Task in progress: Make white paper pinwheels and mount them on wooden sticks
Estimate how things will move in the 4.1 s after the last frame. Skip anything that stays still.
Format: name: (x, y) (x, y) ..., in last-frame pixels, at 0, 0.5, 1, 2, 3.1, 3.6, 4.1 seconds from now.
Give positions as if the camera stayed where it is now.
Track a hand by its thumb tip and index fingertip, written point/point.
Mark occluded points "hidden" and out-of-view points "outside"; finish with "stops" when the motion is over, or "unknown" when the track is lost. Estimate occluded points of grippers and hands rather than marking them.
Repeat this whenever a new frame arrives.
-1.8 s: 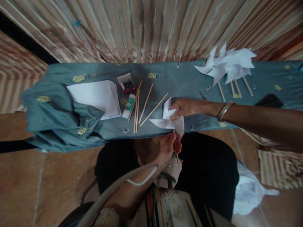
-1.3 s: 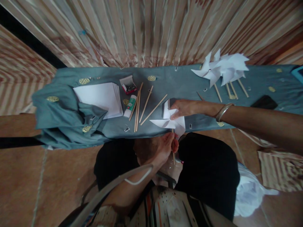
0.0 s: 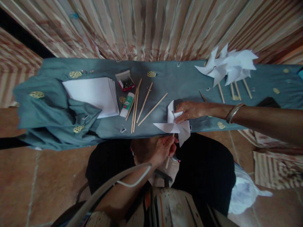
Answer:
white paper pinwheel: (176, 123) (175, 122) (174, 121) (176, 123) (178, 115) (179, 102) (195, 51)
wooden stick: (170, 148) (169, 146) (171, 146) (171, 149) (172, 142) (178, 134) (186, 96)
left hand: (177, 135)/(177, 143) (176, 135)/(176, 142) (177, 135)/(177, 143) (177, 136)/(177, 142) (179, 131)/(179, 136) (186, 122)/(184, 126) (199, 76)/(192, 88)
right hand: (175, 123)/(182, 123) (175, 123)/(181, 123) (175, 123)/(181, 123) (176, 124)/(182, 122) (202, 132)/(197, 117) unknown

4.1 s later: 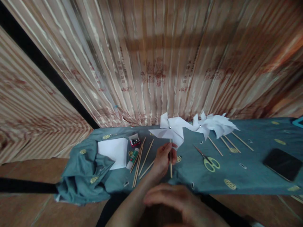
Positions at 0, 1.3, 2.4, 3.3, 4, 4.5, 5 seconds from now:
white paper pinwheel: (170, 129) (166, 131) (173, 130) (179, 134) stops
wooden stick: (171, 153) (167, 152) (173, 150) (176, 155) stops
left hand: (173, 142)/(176, 147) (170, 146)/(172, 148) (175, 153)/(173, 152) (179, 157)/(177, 156) stops
right hand: outside/(137, 213) (164, 168)/(166, 176) (186, 149)/(184, 153) (186, 149)/(186, 144) (184, 150)/(182, 147) (183, 151)/(182, 147) (192, 144)/(185, 145)

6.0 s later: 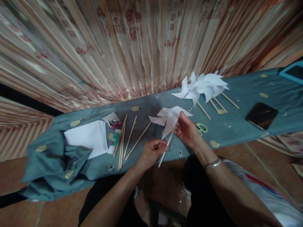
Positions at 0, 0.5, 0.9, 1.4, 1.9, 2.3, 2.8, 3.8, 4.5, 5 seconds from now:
white paper pinwheel: (169, 117) (168, 121) (167, 122) (165, 124) (162, 127) (162, 129) (160, 130) (160, 128) (155, 124) (151, 133)
wooden stick: (168, 144) (162, 146) (157, 136) (151, 130) (151, 129) (147, 126) (147, 126) (145, 124) (142, 125) (145, 121)
left hand: (171, 148)/(167, 148) (164, 152)/(161, 151) (159, 140)/(158, 139) (155, 135)/(154, 133) (154, 133)/(154, 132) (151, 131)/(150, 130) (152, 132)/(151, 130) (148, 131)/(148, 128) (150, 130)/(147, 124) (154, 132)/(149, 127)

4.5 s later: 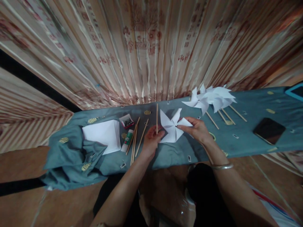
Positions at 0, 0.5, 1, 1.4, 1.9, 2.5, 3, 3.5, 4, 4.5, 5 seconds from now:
white paper pinwheel: (174, 126) (171, 133) (171, 134) (173, 131) (203, 130) (217, 135) (216, 133) (215, 134) (212, 134) (212, 131) (208, 128)
wooden stick: (157, 127) (160, 123) (162, 123) (164, 121) (171, 128) (183, 135) (186, 136) (185, 136) (185, 136) (186, 137) (183, 137)
left hand: (165, 132)/(161, 127) (169, 134)/(163, 130) (170, 135)/(164, 131) (167, 132)/(166, 130) (171, 135)/(170, 135) (178, 141)/(177, 149) (179, 144)/(177, 149) (177, 143)/(176, 151) (178, 144)/(176, 151) (179, 143)/(176, 150) (173, 143)/(176, 142)
right hand: (177, 126)/(178, 123) (175, 132)/(174, 131) (174, 136)/(173, 134) (175, 132)/(174, 129) (204, 137)/(197, 134) (212, 145)/(202, 131) (212, 142)/(205, 131) (213, 144)/(204, 131) (209, 140)/(204, 131) (206, 137)/(203, 131) (201, 133)/(202, 130)

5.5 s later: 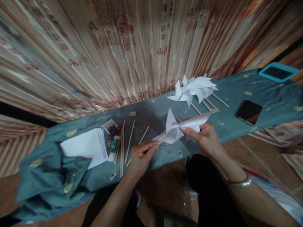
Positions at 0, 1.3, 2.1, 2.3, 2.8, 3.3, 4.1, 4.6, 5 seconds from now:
white paper pinwheel: (178, 128) (182, 135) (176, 132) (171, 133) (166, 137) (167, 143) (168, 147) stops
wooden stick: (165, 137) (169, 135) (164, 146) (163, 149) (162, 163) (164, 170) (169, 175) stops
left hand: (157, 146)/(160, 145) (162, 144)/(162, 153) (161, 153)/(165, 151) (162, 158)/(164, 153) (165, 166)/(165, 159) (167, 174)/(168, 166) (174, 177)/(172, 172) (175, 174)/(174, 171) (175, 169)/(175, 169)
right hand: (180, 128)/(180, 128) (186, 134)/(184, 128) (176, 133)/(175, 130) (171, 136)/(171, 131) (166, 139)/(166, 135) (168, 145)/(170, 140) (170, 146)/(168, 142) (170, 147)/(170, 144) (169, 147)/(170, 144)

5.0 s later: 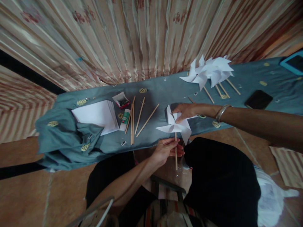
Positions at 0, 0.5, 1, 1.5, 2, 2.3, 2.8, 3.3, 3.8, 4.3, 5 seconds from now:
white paper pinwheel: (176, 123) (175, 123) (176, 122) (176, 119) (175, 113) (173, 106) (167, 91) (174, 91) (186, 100) (189, 108) (198, 119)
wooden stick: (176, 146) (177, 147) (176, 146) (175, 143) (173, 137) (172, 130) (167, 116) (171, 114) (176, 116) (176, 117) (179, 117)
left hand: (182, 140)/(180, 142) (183, 139)/(181, 142) (182, 140)/(179, 141) (181, 138)/(179, 138) (179, 131)/(178, 132) (178, 125)/(176, 126) (173, 110)/(172, 112) (177, 111)/(176, 112) (180, 118)/(180, 121) (174, 121)/(178, 124) (167, 122)/(173, 119)
right hand: (176, 124)/(177, 122) (177, 123)/(177, 122) (176, 124)/(177, 122) (177, 121)/(180, 117) (175, 107)/(177, 107) (182, 93)/(182, 92) (187, 103)/(186, 108) (196, 93)/(194, 97) (196, 102)/(198, 83) (195, 108)/(194, 99) (206, 114)/(199, 109)

